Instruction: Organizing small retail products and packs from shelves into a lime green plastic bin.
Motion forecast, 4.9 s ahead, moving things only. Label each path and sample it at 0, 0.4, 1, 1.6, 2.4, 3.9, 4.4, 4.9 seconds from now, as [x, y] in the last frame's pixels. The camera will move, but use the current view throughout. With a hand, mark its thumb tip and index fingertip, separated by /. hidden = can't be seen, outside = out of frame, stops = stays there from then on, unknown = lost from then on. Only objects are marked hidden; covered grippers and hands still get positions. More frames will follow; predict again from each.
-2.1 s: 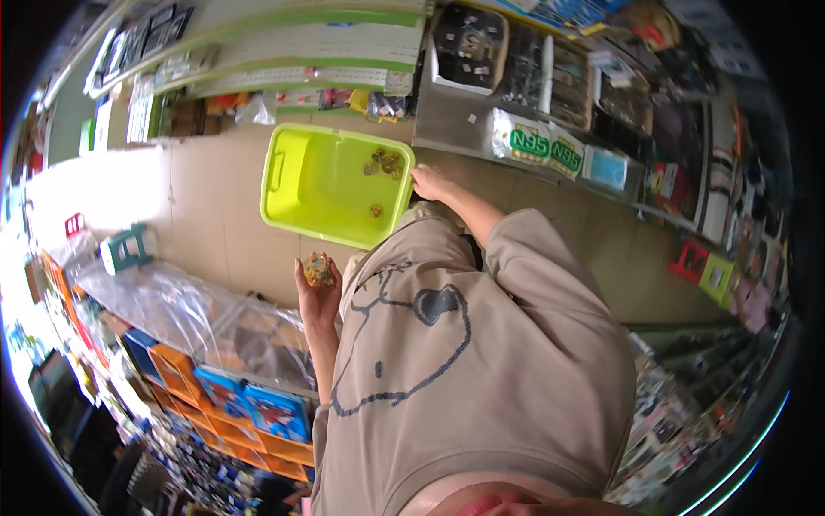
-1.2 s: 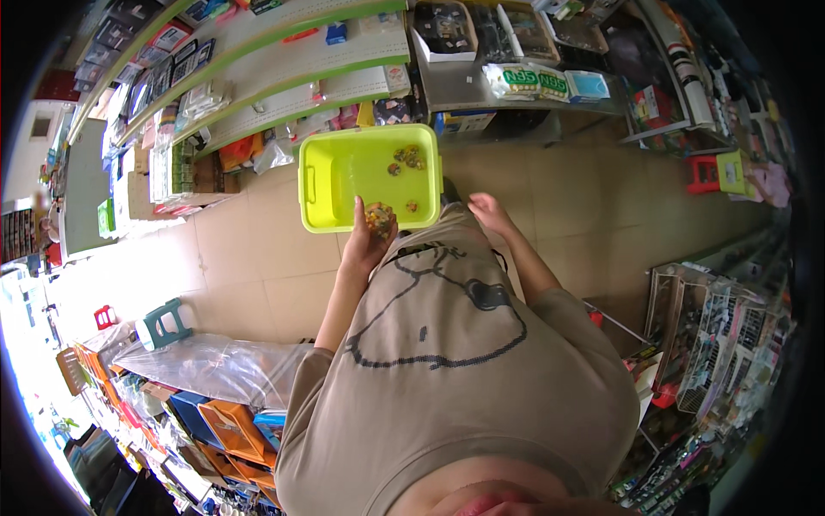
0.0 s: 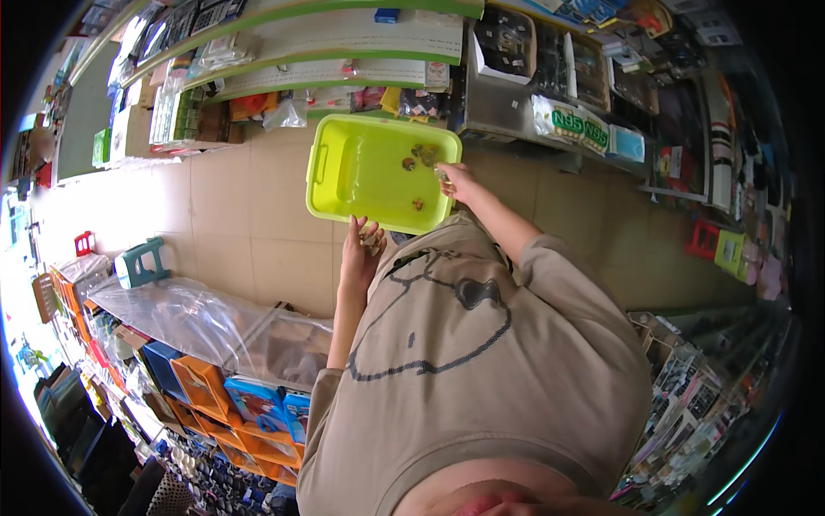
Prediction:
small clear jar of colorful pins: [446, 178] [440, 173] [397, 147] stops
small clear jar of colorful pins: [369, 239] [367, 243] [410, 206] [417, 188] [430, 162] stops
left hand: [350, 219]/[367, 218] [348, 220]/[367, 218] [395, 198]/[411, 195] [376, 208]/[387, 205] [367, 321]/[361, 323] [360, 258]/[357, 256] [359, 296]/[358, 298] [392, 256]/[385, 252]
right hand: [436, 165]/[440, 171] [432, 157]/[438, 163] [409, 225]/[393, 193] [413, 205]/[409, 177] [431, 164]/[444, 150] [511, 277]/[510, 281] [515, 274]/[514, 276] [533, 276]/[530, 278]

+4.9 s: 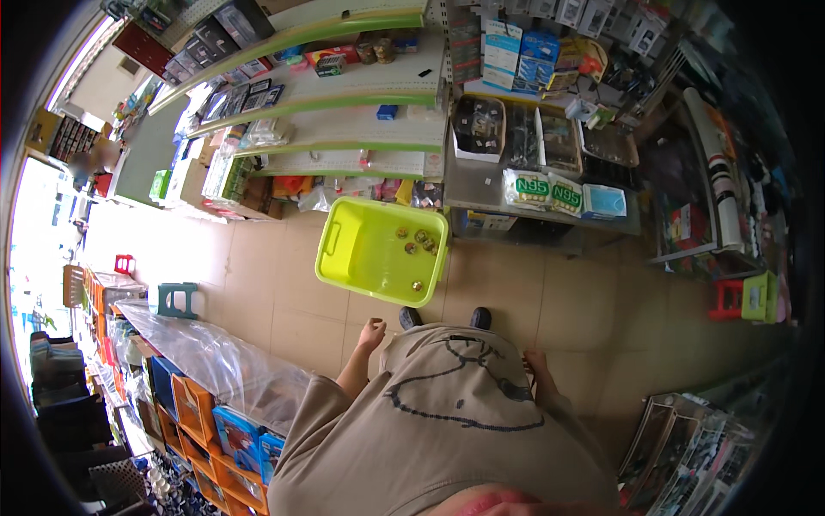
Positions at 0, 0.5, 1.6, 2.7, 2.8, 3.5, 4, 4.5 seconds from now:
small clear jar of colorful pins: [383, 45] [383, 45] hidden [399, 66] [427, 87] [514, 282] [498, 297] [432, 308]
small clear jar of colorful pins: [384, 52] [384, 52] hidden [398, 69] [427, 89] [525, 280] [512, 298] [508, 301]
small clear jar of colorful pins: [385, 58] [385, 58] [385, 58] [395, 81] [422, 103] [527, 282] [514, 301] [509, 307]
left hand: [383, 324]/[379, 322] [397, 355]/[387, 355] [399, 71]/[376, 59] [409, 80]/[389, 67] [435, 108]/[415, 91] [517, 303]/[517, 271] [501, 310]/[492, 292] [445, 312]/[422, 304]
right hand: [524, 352]/[523, 355] [546, 347]/[548, 353] [565, 319]/[566, 323] [566, 300]/[567, 302] [567, 282]/[567, 283] [514, 298]/[507, 272] [501, 315]/[498, 289] [500, 312]/[502, 297]

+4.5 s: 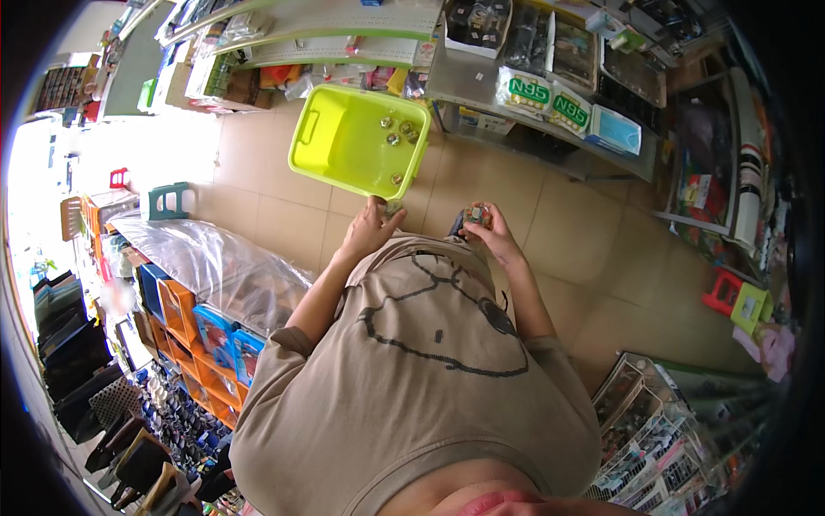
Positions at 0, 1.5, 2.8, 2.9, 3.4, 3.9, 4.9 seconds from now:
small clear jar of colorful pins: [388, 209] [374, 133] [392, 122] stops
small clear jar of colorful pins: [476, 214] [425, 209] [411, 187] [411, 186] [407, 187] [404, 184] [370, 159]
small clear jar of colorful pins: [480, 221] [419, 215] [408, 196] [407, 195] [404, 197] [401, 196] [383, 171]
left hand: [404, 215]/[383, 203] [377, 134]/[365, 128] [104, 190]/[101, 201] [105, 197]/[101, 206] [87, 209]/[82, 210] [107, 210]/[120, 227] [362, 167]/[362, 171]
right hand: [468, 225]/[474, 208] [422, 217]/[438, 208] [407, 194]/[420, 185] [406, 193]/[420, 184] [405, 194]/[418, 184] [400, 191]/[416, 184] [365, 179]/[384, 152]

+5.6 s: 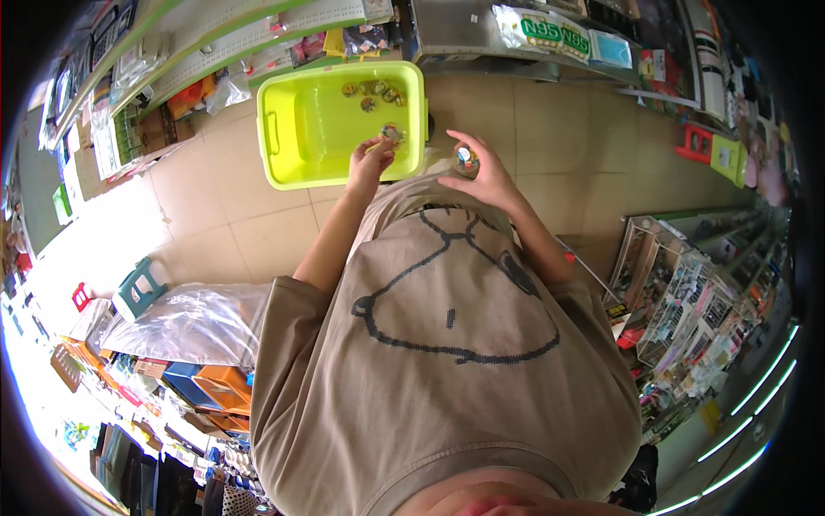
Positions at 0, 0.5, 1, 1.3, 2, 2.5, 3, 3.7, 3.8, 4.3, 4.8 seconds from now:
small clear jar of colorful pins: [389, 134] [387, 105] [389, 94] [389, 94] [389, 94] [389, 94] [389, 94] hidden hidden hidden hidden
small clear jar of colorful pins: [467, 157] [491, 165] [469, 150] [440, 151] [360, 132] [346, 130] [327, 117] stops
left hand: [389, 141]/[385, 140] [394, 100]/[386, 105] [406, 145]/[409, 145] [421, 151]/[428, 149] [358, 133]/[358, 136] [351, 117]/[349, 121] [375, 143]/[372, 158] [264, 506]/outside outside outside [557, 499]/[713, 428]
right hand: [444, 181]/[451, 134] [472, 175]/[482, 142] [459, 163]/[459, 130] [430, 172]/[428, 128] [468, 166]/[470, 146] [477, 164]/[479, 147] [473, 167]/[475, 154] [497, 216]/[503, 209] [481, 221]/[487, 213] [488, 191]/[490, 182] [518, 185]/[517, 181]

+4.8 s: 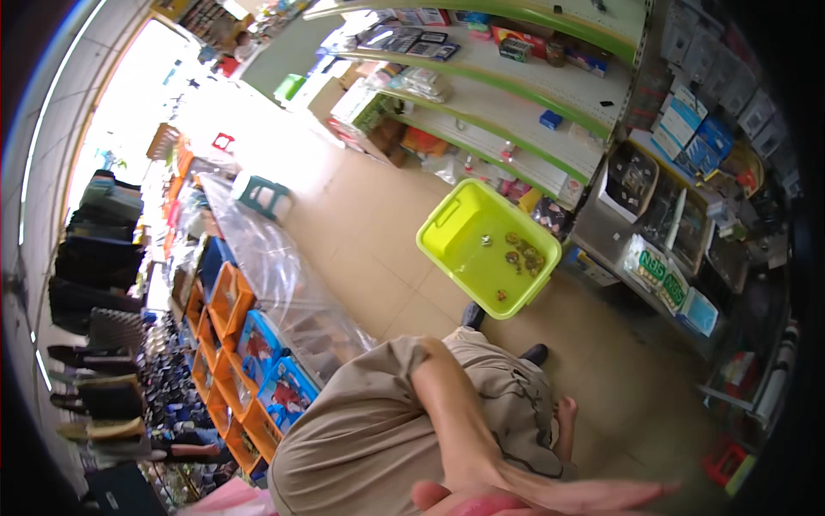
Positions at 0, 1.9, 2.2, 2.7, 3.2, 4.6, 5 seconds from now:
small clear jar of colorful pins: [557, 48] hidden hidden hidden hidden [626, 367] [580, 333]
small clear jar of colorful pins: [556, 54] hidden hidden hidden hidden [614, 366] [576, 338]
small clear jar of colorful pins: [554, 61] [554, 61] hidden hidden hidden [608, 372] [572, 342]
left hand: [407, 498]/[643, 484] [543, 118]/[541, 111] [560, 82]/[546, 68] [581, 66]/[563, 42] [565, 67]/[559, 61] [597, 392]/[619, 366] [531, 308]/[568, 304]

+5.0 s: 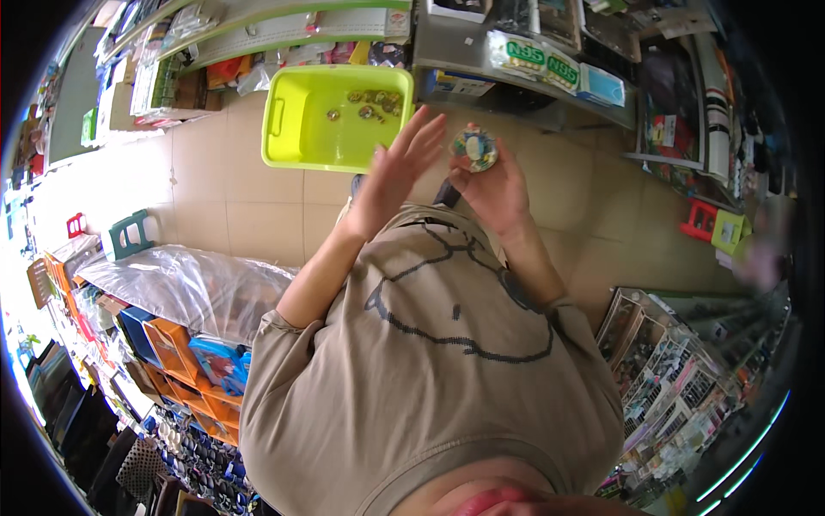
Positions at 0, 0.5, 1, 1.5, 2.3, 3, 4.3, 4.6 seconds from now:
small clear jar of colorful pins: [474, 148] [385, 165] [312, 155] [323, 135] [365, 93] stops
small clear jar of colorful pins: [473, 156] [345, 171] [341, 164] [405, 151] [409, 153] [344, 146] [348, 98] [348, 98]
small clear jar of colorful pins: [472, 163] [345, 177] [350, 172] [415, 162] [421, 165] [372, 170] [412, 162] [391, 156]
left hand: [394, 152]/[440, 124] [275, 152]/[315, 137] [311, 169]/[297, 144] [332, 133]/[316, 126] [367, 151]/[368, 141] [365, 164]/[364, 138] [375, 143]/[382, 148] [384, 147]/[395, 157]
right hand: [501, 142]/[472, 128] [387, 153]/[364, 145] [371, 151]/[355, 154] [437, 147]/[420, 152] [437, 152]/[424, 158] [382, 154]/[380, 155] [422, 152]/[418, 148] [387, 158]/[394, 147]

